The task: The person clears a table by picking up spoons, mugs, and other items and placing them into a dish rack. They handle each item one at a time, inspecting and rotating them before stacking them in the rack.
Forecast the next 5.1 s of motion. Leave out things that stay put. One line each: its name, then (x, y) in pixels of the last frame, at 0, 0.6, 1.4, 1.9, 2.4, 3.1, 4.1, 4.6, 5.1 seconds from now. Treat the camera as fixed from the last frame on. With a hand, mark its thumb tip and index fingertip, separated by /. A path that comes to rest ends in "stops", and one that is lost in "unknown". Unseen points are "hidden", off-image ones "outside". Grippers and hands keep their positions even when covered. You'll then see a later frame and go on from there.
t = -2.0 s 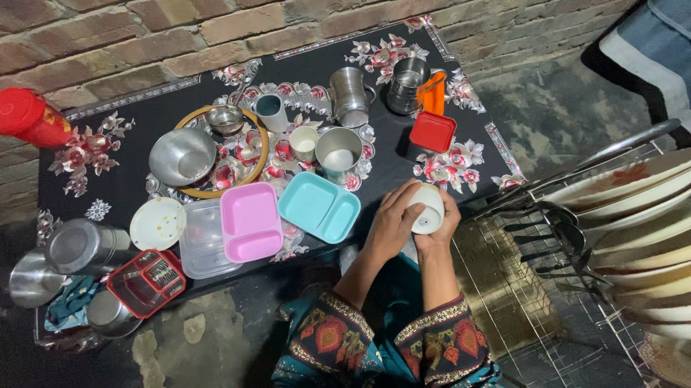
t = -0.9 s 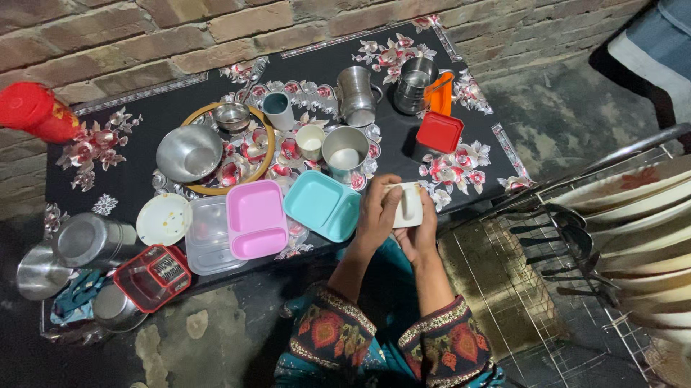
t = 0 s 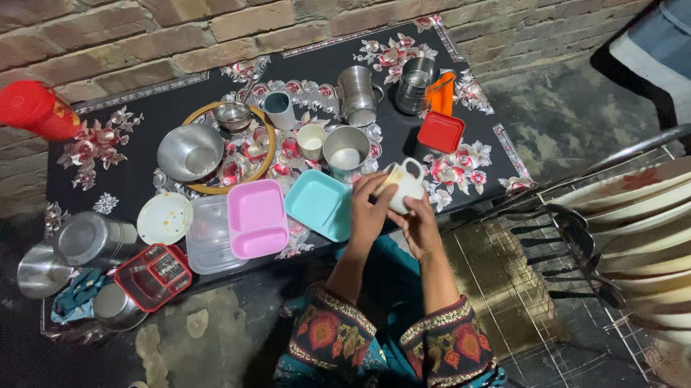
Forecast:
white mug with gold band: (402, 186) (397, 193) (395, 188) (382, 186) (384, 190) (389, 185) (408, 189) (401, 193) (411, 191)
left hand: (394, 188)/(388, 176) (410, 209)/(387, 167) (396, 213)/(376, 160) (365, 188)/(373, 170) (357, 183)/(388, 173) (366, 185)/(364, 158) (416, 215)/(393, 168) (404, 205)/(389, 170) (415, 218)/(408, 174)
right hand: (409, 196)/(408, 177) (405, 198)/(396, 188) (414, 205)/(422, 173) (375, 212)/(403, 181) (374, 213)/(403, 173) (394, 205)/(406, 169) (449, 188)/(418, 177) (425, 192)/(419, 174) (434, 199)/(437, 169)

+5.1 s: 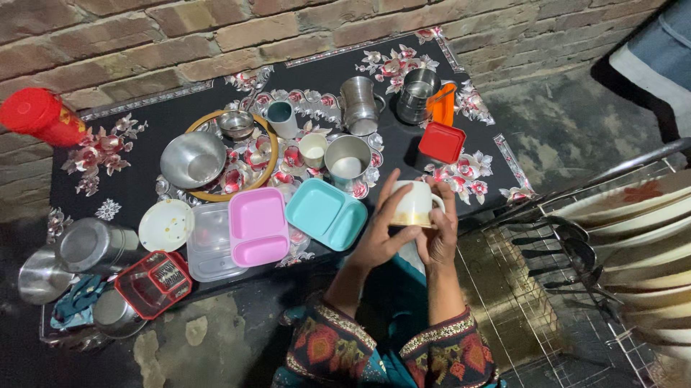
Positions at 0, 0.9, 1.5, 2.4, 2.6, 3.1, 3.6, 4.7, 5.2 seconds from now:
white mug with gold band: (412, 204) (415, 215) (403, 207) (416, 216) (422, 218) (436, 220) (428, 205) (467, 243) (481, 244)
left hand: (417, 231)/(409, 187) (412, 221)/(425, 206) (404, 227)/(393, 182) (392, 196)/(395, 203) (401, 200)/(408, 199) (447, 231)/(422, 186) (416, 199)/(412, 179) (478, 272)/(473, 212) (496, 277)/(482, 216)
right hand: (435, 212)/(438, 182) (427, 208)/(430, 189) (434, 198)/(410, 189) (450, 199)/(424, 190) (456, 200)/(439, 196) (473, 204)/(453, 203) (440, 210)/(449, 190) (467, 267)/(485, 227) (483, 268)/(505, 234)

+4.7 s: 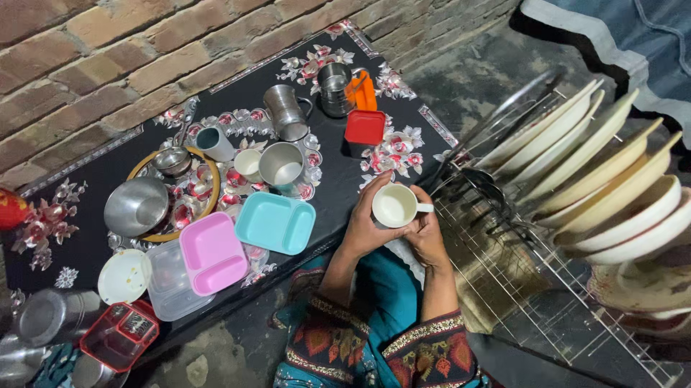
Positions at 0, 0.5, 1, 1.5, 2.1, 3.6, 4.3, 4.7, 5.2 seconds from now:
white mug with gold band: (394, 206) (405, 203) (421, 196) (427, 192) (427, 191) (433, 190) (446, 189) (447, 187) (454, 183)
left hand: (408, 229)/(387, 176) (423, 229)/(400, 178) (430, 206)/(415, 170) (432, 187)/(427, 169) (429, 181)/(429, 171) (407, 178)/(412, 175) (363, 176)/(374, 171) (329, 178)/(342, 171) (285, 185)/(300, 177)
right hand: (399, 228)/(412, 188) (415, 225)/(432, 190) (423, 217)/(442, 191) (429, 204)/(446, 190) (429, 200)/(445, 190) (425, 201)/(455, 191) (430, 200)/(473, 200) (414, 201)/(457, 199) (405, 199)/(450, 195)

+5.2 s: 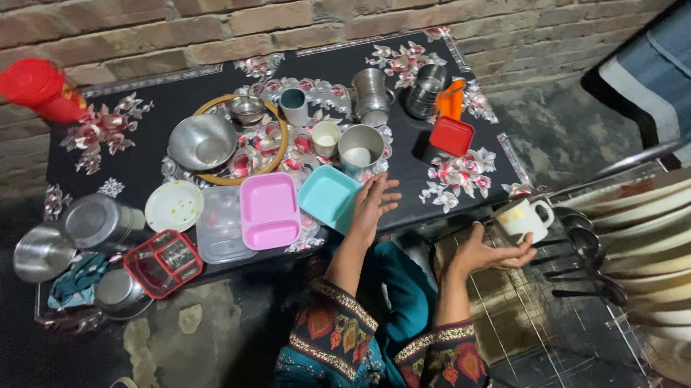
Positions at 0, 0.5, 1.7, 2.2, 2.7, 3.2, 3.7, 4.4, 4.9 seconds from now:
white mug with gold band: (325, 138) (325, 138) (325, 138) (322, 132) (323, 132) (312, 158) (342, 173) (375, 181) (381, 178)
left hand: (381, 175)/(388, 170) (331, 173)/(343, 169) (286, 173)/(291, 166) (287, 175)/(293, 168) (297, 173)/(303, 167) (307, 176)/(293, 161) (338, 182)/(316, 152) (377, 200)/(348, 163) (379, 197)/(377, 172)
right hand: (479, 223)/(532, 234) (414, 205)/(446, 192) (307, 147)/(308, 128) (307, 137)/(309, 136) (311, 142)/(308, 137) (314, 149)/(315, 149) (340, 161)/(338, 170) (398, 156)/(383, 163) (382, 179)/(378, 165)

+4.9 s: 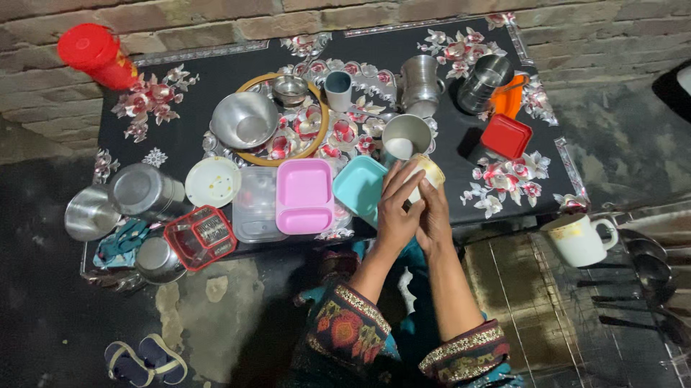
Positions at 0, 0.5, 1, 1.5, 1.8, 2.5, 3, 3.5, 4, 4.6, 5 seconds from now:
white mug with gold band: (422, 178) (441, 188) (416, 190) (442, 189) (449, 187) (423, 192) (420, 192) (443, 190) (450, 192) (423, 178) (422, 179)
left hand: (420, 200)/(422, 174) (425, 183)/(413, 160) (401, 170)/(404, 167) (449, 199)/(436, 191) (456, 208)/(451, 196) (404, 175)/(411, 161) (405, 172)/(408, 162) (454, 211)/(422, 158) (437, 203)/(433, 166) (405, 173)/(415, 172) (400, 172)/(411, 171)
right hand: (426, 182)/(423, 166) (463, 184)/(437, 171) (413, 196)/(422, 170) (466, 181)/(441, 175) (479, 182)/(445, 173) (446, 180)/(424, 168) (448, 182)/(426, 172) (470, 177)/(442, 168) (471, 179)/(445, 174) (435, 179)/(430, 170) (432, 185)/(430, 169)

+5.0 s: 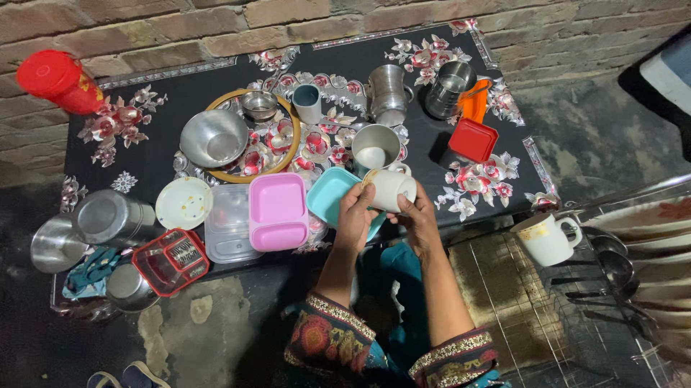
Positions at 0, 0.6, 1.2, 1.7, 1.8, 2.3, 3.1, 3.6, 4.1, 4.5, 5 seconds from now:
white mug with gold band: (391, 191) (391, 194) (381, 185) (403, 205) (405, 208) (421, 206) (398, 184) (383, 179) (417, 193) (422, 195) (427, 195)
left hand: (368, 185)/(380, 183) (374, 189)/(385, 186) (361, 185)/(372, 173) (415, 226)/(410, 219) (418, 230)/(414, 224) (428, 232)/(429, 225) (390, 198)/(402, 185) (379, 195)/(391, 185) (408, 219)/(418, 214) (425, 229)/(418, 214) (431, 223)/(430, 218)
right hand: (399, 196)/(399, 179) (414, 185)/(397, 184) (400, 197)/(394, 176) (423, 185)/(411, 188) (423, 184)/(417, 191) (441, 188)/(442, 190) (413, 206)/(421, 164) (394, 202)/(406, 174) (456, 181)/(419, 181) (436, 190)/(423, 174) (445, 210)/(450, 162)

